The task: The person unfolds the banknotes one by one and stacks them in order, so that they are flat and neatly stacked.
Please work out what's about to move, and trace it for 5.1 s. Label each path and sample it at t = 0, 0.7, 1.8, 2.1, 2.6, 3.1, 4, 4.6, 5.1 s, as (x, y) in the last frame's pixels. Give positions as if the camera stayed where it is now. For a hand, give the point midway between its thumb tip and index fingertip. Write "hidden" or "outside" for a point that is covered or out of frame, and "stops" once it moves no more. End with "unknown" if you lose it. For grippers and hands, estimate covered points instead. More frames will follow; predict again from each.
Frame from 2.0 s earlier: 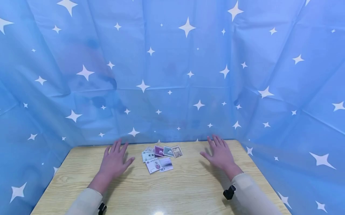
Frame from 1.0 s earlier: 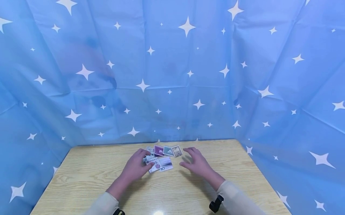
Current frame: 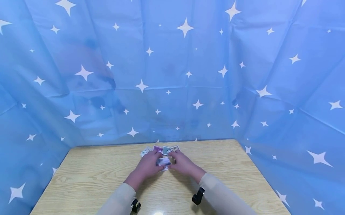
pale blue 10 banknote: (165, 163) (165, 163) (168, 162) (170, 162) (167, 165) (166, 170) (166, 172) (165, 173) (172, 175)
right hand: (172, 161) (172, 164) (177, 159) (178, 159) (177, 161) (175, 166) stops

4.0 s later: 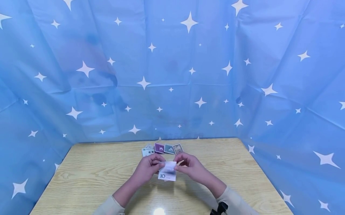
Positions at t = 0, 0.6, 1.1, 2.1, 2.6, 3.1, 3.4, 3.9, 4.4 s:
pale blue 10 banknote: (168, 171) (167, 172) (174, 173) (168, 180) stops
left hand: (169, 164) (168, 164) (168, 165) (163, 175) (162, 175) (161, 176) (160, 175) (158, 166) (156, 161)
right hand: (178, 165) (178, 167) (178, 166) (178, 172) (178, 173) (178, 174) (179, 172) (177, 166) (167, 160)

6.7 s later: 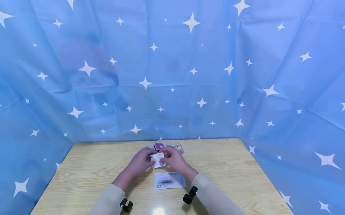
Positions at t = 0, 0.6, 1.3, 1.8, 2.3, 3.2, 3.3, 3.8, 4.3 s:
purple 5 banknote: (158, 161) (162, 162) (166, 168) (168, 169) (169, 169) (168, 167) (168, 167) (169, 168) (173, 169)
left hand: (160, 158) (165, 159) (170, 163) stops
right hand: (163, 156) (168, 158) (173, 164) (176, 165) (177, 165) (177, 163) (177, 163) (178, 164) (178, 165)

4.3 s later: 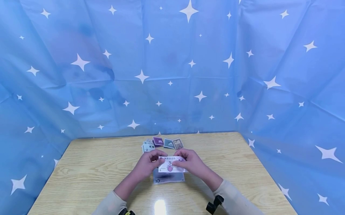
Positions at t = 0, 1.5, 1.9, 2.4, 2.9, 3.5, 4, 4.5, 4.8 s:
purple 5 banknote: (172, 165) (169, 172) (168, 173) stops
left hand: (170, 158) (164, 167) (164, 169) (164, 171) (164, 172) (164, 172) (164, 171) (159, 157) (153, 146)
right hand: (177, 161) (181, 166) (180, 168) (180, 169) (179, 170) (180, 170) (180, 169) (176, 162) (167, 152)

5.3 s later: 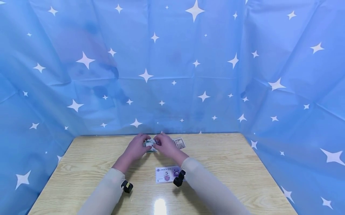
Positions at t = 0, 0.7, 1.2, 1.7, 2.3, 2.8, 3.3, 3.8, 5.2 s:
pale green 2 banknote: (151, 146) (150, 146) (150, 147) (150, 148) (149, 148) (147, 149) (153, 152) (161, 156) (171, 163)
left hand: (155, 143) (153, 147) (152, 148) (153, 146) (151, 145) (150, 146) (156, 150) (163, 153) (171, 158)
right hand: (157, 143) (156, 147) (155, 148) (155, 147) (154, 145) (154, 145) (160, 149) (168, 152) (179, 160)

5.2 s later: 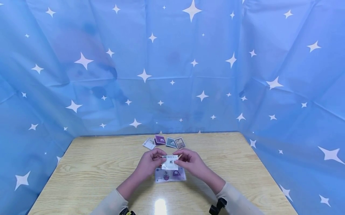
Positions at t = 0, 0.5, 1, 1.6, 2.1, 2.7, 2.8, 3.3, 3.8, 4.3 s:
pale green 2 banknote: (170, 162) (169, 163) (170, 163) (174, 163) (175, 162) (172, 162) (172, 163) (171, 168) (170, 172) (170, 173)
left hand: (170, 158) (170, 159) (170, 159) (169, 158) (168, 158) (163, 159) (163, 160) (164, 164) (165, 168) (164, 171)
right hand: (178, 159) (179, 161) (179, 160) (179, 160) (180, 157) (185, 157) (185, 158) (185, 163) (183, 168) (183, 169)

